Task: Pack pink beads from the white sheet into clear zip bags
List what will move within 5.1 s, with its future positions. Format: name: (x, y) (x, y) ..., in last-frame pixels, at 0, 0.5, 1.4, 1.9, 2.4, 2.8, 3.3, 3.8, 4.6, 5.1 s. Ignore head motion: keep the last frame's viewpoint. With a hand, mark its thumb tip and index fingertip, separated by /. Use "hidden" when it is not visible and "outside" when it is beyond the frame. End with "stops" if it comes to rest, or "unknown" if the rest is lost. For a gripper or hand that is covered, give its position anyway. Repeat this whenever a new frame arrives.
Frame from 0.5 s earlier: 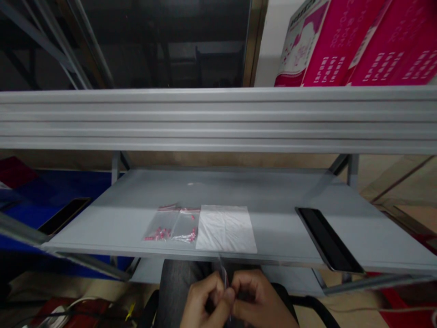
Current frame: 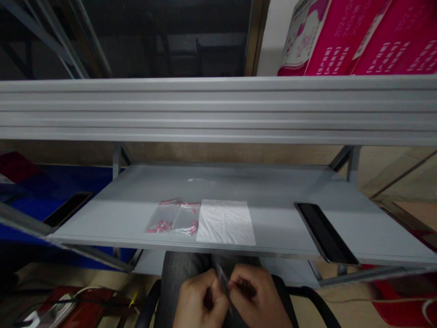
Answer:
clear zip bag: (224, 284) (228, 281) (223, 274) (233, 289) (227, 287) (212, 262) (225, 219) (241, 212) (242, 212) (236, 213)
left hand: (218, 286)/(217, 306) (230, 296)/(227, 258) (233, 288)/(231, 261) (234, 311)/(241, 279) (225, 302)/(238, 282) (215, 284)/(223, 252) (237, 227)/(234, 211) (243, 218)/(242, 204) (245, 213)/(240, 205) (241, 223)/(235, 206)
right hand: (232, 287)/(239, 298) (236, 285)/(242, 293) (237, 283)/(226, 285) (252, 302)/(221, 287) (251, 305)/(229, 301) (241, 236)/(233, 228) (256, 209)/(247, 201) (250, 206)/(241, 200) (250, 206)/(241, 199) (254, 203)/(248, 197)

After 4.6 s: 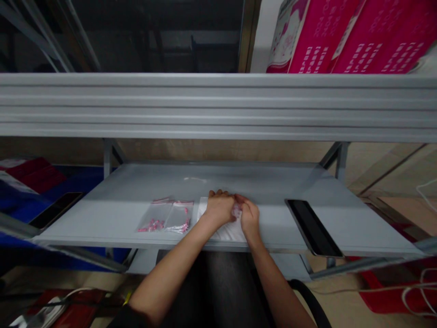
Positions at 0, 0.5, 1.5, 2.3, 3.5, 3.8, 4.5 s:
clear zip bag: (236, 210) (230, 211) (232, 253) (240, 260) (236, 257) (260, 233) (259, 218)
left hand: (237, 210)/(233, 203) (233, 220)/(227, 204) (223, 246)/(220, 257) (229, 252)/(228, 267) (224, 240)/(221, 254) (249, 223)/(247, 219) (203, 237)/(204, 223)
right hand: (242, 203)/(233, 197) (246, 200)/(240, 194) (243, 251)/(243, 263) (237, 259)/(236, 257) (248, 241)/(250, 250) (269, 212)/(264, 217) (229, 218)/(215, 211)

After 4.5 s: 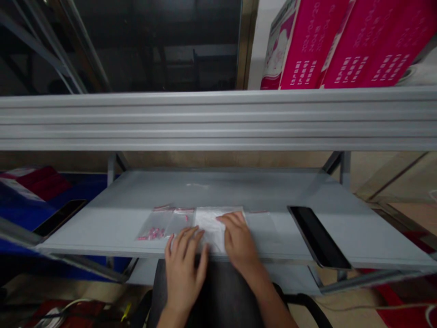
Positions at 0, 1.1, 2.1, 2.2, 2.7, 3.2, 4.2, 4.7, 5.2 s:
clear zip bag: (181, 220) (212, 256) (226, 281) (218, 283) (223, 288) (224, 286) (224, 273) (222, 270) (227, 265)
left hand: (202, 246)/(203, 231) (190, 262)/(190, 240) (208, 284)/(208, 292) (219, 295)/(215, 314) (223, 303)/(222, 324) (236, 321)/(218, 270) (234, 283)/(227, 261) (226, 280)/(225, 258) (232, 277)/(227, 259)
right hand: (229, 226)/(215, 219) (230, 246)/(231, 264) (230, 291)/(238, 300) (225, 302)/(233, 308) (226, 304)/(231, 315) (238, 293)/(240, 302) (227, 283)/(219, 284) (227, 280)/(219, 282) (225, 277)/(219, 277)

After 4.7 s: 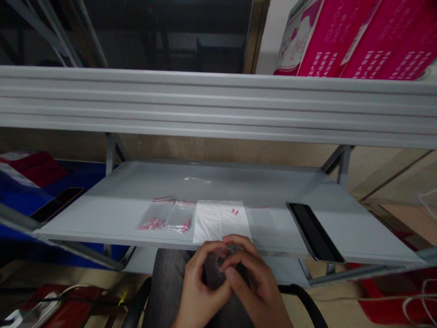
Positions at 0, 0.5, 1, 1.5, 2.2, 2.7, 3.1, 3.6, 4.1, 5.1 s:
clear zip bag: (226, 259) (231, 255) (225, 249) (220, 226) (226, 208) (229, 206) (229, 212) (230, 257) (234, 285) (243, 277)
left hand: (227, 269)/(227, 249) (233, 266)/(230, 249) (228, 263)/(225, 238) (223, 231)/(226, 212) (225, 218)/(229, 203) (226, 217)/(230, 204) (227, 219)/(225, 201) (221, 248)/(223, 252) (224, 257)/(224, 268) (232, 257)/(233, 269)
right hand: (229, 269)/(222, 271) (227, 266)/(221, 266) (235, 256)/(229, 263) (263, 218)/(253, 213) (239, 203)/(231, 200) (239, 202)/(232, 199) (240, 218)/(250, 204) (235, 250)/(236, 260) (244, 257)/(244, 271) (242, 256)/(245, 265)

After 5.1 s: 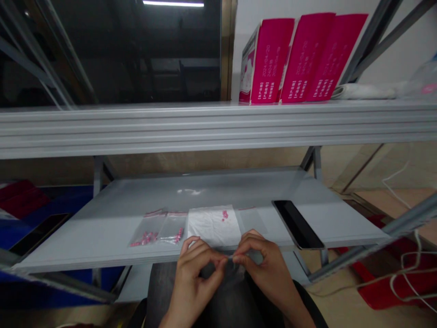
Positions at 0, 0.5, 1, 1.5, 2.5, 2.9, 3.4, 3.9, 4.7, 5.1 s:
clear zip bag: (231, 270) (253, 248) (252, 220) stops
clear zip bag: (173, 228) (173, 228) (173, 228) (173, 228) (209, 262) (213, 273) (221, 286) (223, 277) (222, 268) (224, 270)
left hand: (222, 255)/(224, 267) (238, 231)/(239, 241) (231, 218)/(230, 204) (177, 238)/(177, 232) (183, 266)/(195, 267) (195, 270)/(191, 244) (220, 283)/(214, 303) (212, 284)/(206, 299) (225, 276)/(220, 252) (229, 285)/(224, 254)
right hand: (231, 253)/(234, 261) (257, 227)/(251, 230) (262, 204)/(254, 202) (187, 243)/(178, 235) (226, 260)/(223, 266) (226, 274)/(230, 278) (216, 300)/(228, 302) (235, 274)/(240, 283) (225, 280)/(224, 268) (228, 284)/(218, 270)

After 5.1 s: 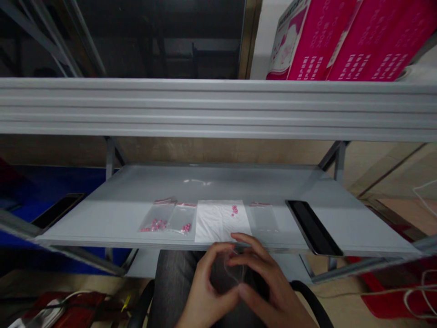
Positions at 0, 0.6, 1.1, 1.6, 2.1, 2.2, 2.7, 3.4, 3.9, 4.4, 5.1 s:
clear zip bag: (233, 266) (229, 265) (220, 213) (224, 204) (227, 205) (227, 205) (226, 199) (242, 260) (256, 265) stops
left hand: (238, 283)/(234, 251) (241, 288)/(237, 250) (226, 220)/(226, 201) (223, 213)/(229, 199) (224, 213)/(229, 199) (224, 212)/(230, 200) (223, 207)/(224, 192) (232, 238)/(232, 248) (243, 248)/(242, 262) (246, 252)/(247, 267) (245, 247)/(248, 259)
right hand: (239, 283)/(229, 267) (244, 270)/(238, 281) (251, 210)/(243, 205) (238, 203)/(231, 197) (238, 204)/(231, 197) (238, 205)/(231, 197) (235, 205)/(236, 197) (251, 240)/(254, 255) (268, 248)/(265, 252) (252, 256)/(255, 262) (258, 252)/(258, 253)

